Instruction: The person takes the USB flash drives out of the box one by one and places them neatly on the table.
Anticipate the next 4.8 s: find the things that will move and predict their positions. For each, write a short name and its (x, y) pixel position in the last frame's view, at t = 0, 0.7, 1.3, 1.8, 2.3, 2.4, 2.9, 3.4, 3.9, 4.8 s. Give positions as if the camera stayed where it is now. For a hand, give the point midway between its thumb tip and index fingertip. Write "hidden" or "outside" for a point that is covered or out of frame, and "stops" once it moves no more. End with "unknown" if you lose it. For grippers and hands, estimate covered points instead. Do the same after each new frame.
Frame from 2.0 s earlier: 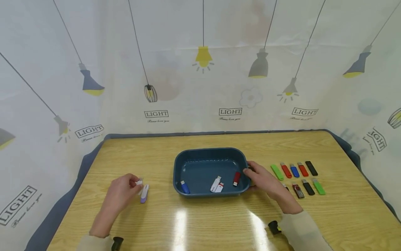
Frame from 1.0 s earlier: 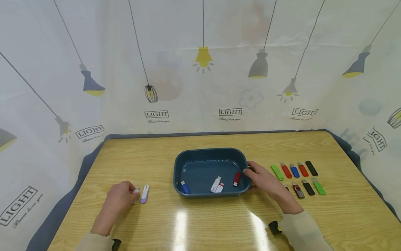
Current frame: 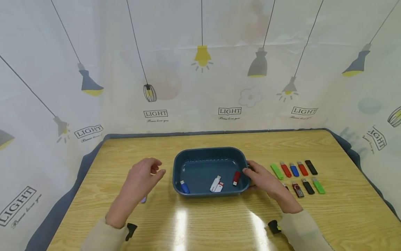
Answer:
blue USB flash drive: (184, 187) hidden hidden hidden hidden hidden (198, 178) (193, 172) (173, 172) (131, 182)
left hand: (166, 167) (197, 175) (197, 178) (201, 172) (198, 175) (198, 176) (198, 176) (194, 172) (177, 170) (137, 181)

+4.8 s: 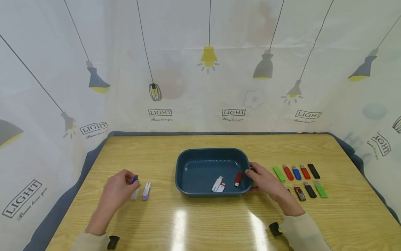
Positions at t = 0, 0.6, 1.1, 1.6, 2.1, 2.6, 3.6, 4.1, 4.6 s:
blue USB flash drive: (135, 179) (126, 191) (126, 194) stops
left hand: (140, 178) (131, 187) (131, 189) (131, 188) (140, 170) (176, 159) (215, 170) (215, 174) (218, 172)

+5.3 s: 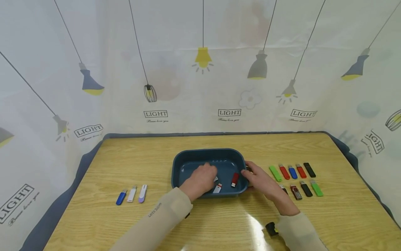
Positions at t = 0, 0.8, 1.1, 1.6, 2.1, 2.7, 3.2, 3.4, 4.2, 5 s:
long white USB flash drive: (216, 179) (212, 174) (205, 169) (186, 171) (159, 174) (135, 181) (117, 186) (113, 190) (111, 196) (111, 198)
left hand: (214, 176) (211, 172) (205, 170) (190, 170) (164, 173) (141, 179) (124, 184) (119, 186) (117, 191) (134, 175)

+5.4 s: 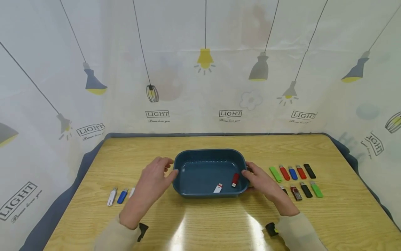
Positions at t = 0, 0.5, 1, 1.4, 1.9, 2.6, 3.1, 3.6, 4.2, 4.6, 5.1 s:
white and red USB flash drive: (218, 188) (218, 188) hidden hidden hidden hidden (212, 170) (195, 169) (158, 169) (131, 176) (108, 184)
left hand: (177, 166) (214, 170) (222, 179) (223, 179) (220, 182) (218, 178) (215, 169) (198, 167) (164, 167) (138, 175) (115, 180)

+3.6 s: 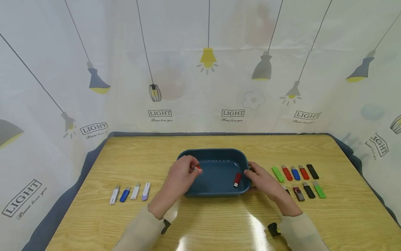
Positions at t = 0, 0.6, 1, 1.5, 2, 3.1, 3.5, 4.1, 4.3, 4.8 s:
white and red USB flash drive: (197, 168) (160, 168) (134, 175) (111, 183) (106, 197) stops
left hand: (200, 167) (166, 166) (140, 173) (118, 179) (113, 186) (123, 171) (164, 154) (218, 156) (228, 161) (237, 169)

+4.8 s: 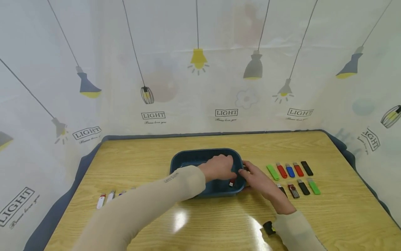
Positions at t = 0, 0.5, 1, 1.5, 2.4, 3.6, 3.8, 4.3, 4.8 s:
dark red USB flash drive: (232, 181) (231, 183) hidden hidden hidden (190, 153) (178, 154) (160, 174) (157, 198)
left hand: (232, 168) (235, 170) (235, 170) (233, 170) (234, 174) (191, 156) (180, 158) (162, 176) (161, 196)

